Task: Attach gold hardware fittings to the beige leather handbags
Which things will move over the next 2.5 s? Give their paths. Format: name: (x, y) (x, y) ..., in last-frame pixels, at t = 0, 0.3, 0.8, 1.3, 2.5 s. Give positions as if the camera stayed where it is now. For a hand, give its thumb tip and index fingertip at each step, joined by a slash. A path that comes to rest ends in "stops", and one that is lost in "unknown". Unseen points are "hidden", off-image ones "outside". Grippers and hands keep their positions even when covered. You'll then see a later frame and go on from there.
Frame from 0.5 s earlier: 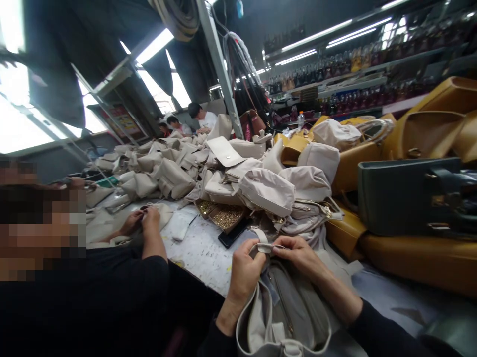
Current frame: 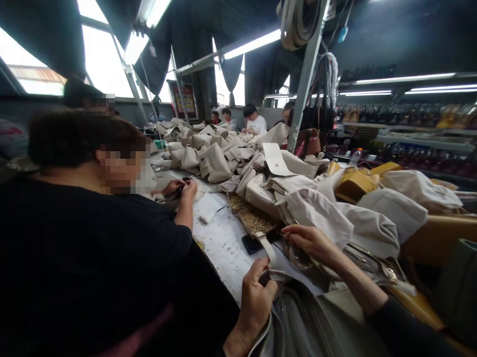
beige leather handbag: (298, 319) (294, 305) (289, 302) (290, 306) outside
left hand: (273, 278)/(278, 264) (269, 289)/(277, 285) (275, 290)/(280, 290) (265, 279)/(268, 278) (346, 313)/(349, 316)
right hand: (291, 236)/(281, 235) (254, 228)/(255, 226) (254, 229)/(256, 226) (254, 224)/(257, 224) (360, 302)/(345, 300)

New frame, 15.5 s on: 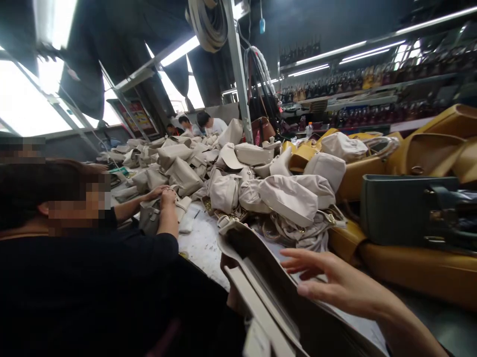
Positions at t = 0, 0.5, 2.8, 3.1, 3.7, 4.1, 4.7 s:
beige leather handbag: (251, 238) (294, 302) (297, 306) (289, 313) (311, 312) (306, 321) (299, 312)
beige zippered inner pouch: (288, 199) (288, 199) (336, 267) (309, 308) (297, 277) (311, 309) (310, 306)
right hand: (302, 288)/(282, 251) (305, 257)/(295, 259) (318, 208)/(330, 233) (323, 310)/(332, 322) (279, 245)/(281, 261) (304, 335)/(303, 320) (302, 347)/(298, 324)

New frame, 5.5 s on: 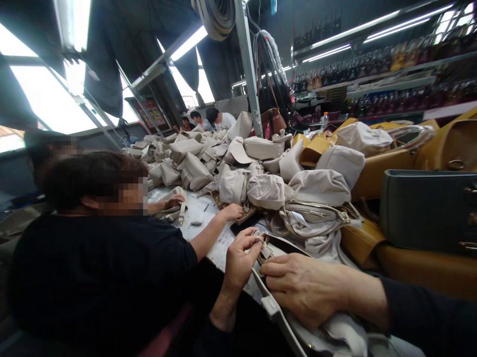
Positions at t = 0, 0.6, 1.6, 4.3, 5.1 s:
beige leather handbag: (306, 312) (294, 301) (273, 282) hidden (286, 282)
beige zippered inner pouch: (328, 322) (303, 308) (268, 288) hidden (281, 289)
left hand: (259, 243)/(265, 241) (258, 244)/(261, 245) (247, 247)/(253, 249) unknown
right hand: (284, 315)/(280, 305) (272, 285)/(276, 291) (252, 200)/(254, 200) (247, 199)/(248, 196) (257, 223)/(258, 220)

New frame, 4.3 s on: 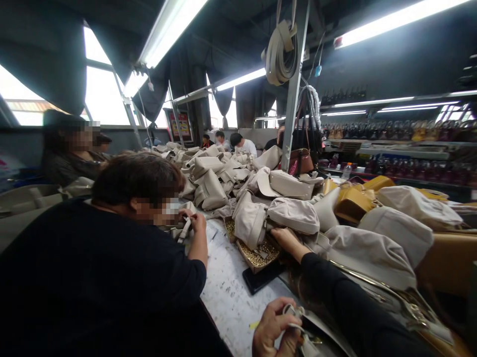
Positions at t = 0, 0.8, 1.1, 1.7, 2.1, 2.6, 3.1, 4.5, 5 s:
small gold fitting: hidden (317, 300) (323, 323) (321, 318) (326, 321) (328, 320) (332, 327) hidden hidden
right hand: (269, 239)/(270, 235) (326, 304)/(317, 293) (333, 333)/(328, 328) (335, 334)/(328, 324) (337, 336)/(332, 327) (340, 337)/(333, 324) (338, 336)/(335, 331) outside (332, 343)/(319, 337)

